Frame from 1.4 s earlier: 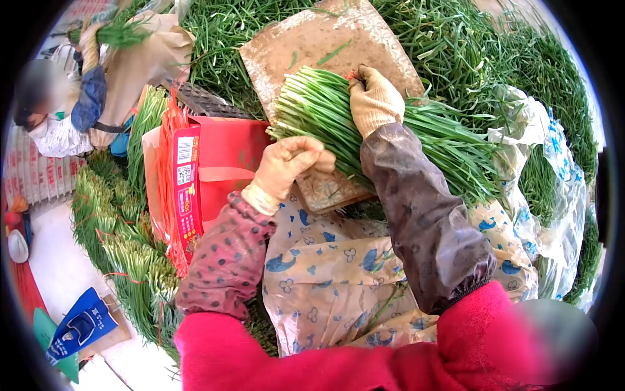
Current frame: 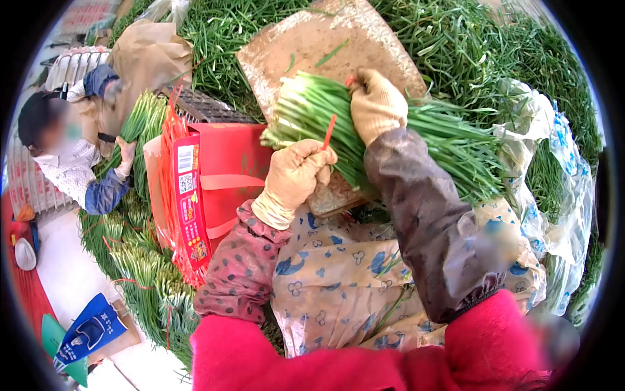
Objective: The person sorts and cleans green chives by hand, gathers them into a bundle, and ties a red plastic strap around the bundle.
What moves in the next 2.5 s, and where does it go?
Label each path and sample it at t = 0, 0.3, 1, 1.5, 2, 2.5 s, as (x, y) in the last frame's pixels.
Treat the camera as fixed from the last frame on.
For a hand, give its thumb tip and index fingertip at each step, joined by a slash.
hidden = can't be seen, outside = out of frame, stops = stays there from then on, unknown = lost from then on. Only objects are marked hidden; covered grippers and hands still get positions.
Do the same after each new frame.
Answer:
bundle of green chives: (376, 135) (386, 160) (389, 160) (385, 158) (389, 161) (381, 159)
red plastic strap: (330, 131) (341, 127) (339, 126) (341, 130) (334, 156) (336, 155)
left hand: (329, 153)/(334, 160) (338, 146)/(342, 158) (337, 142)/(340, 152) (336, 140)/(337, 144) (325, 114)/(318, 109) (296, 202)/(293, 176)
right hand: (357, 83)/(355, 81) (350, 121)/(351, 113) (349, 130)/(349, 122) stops

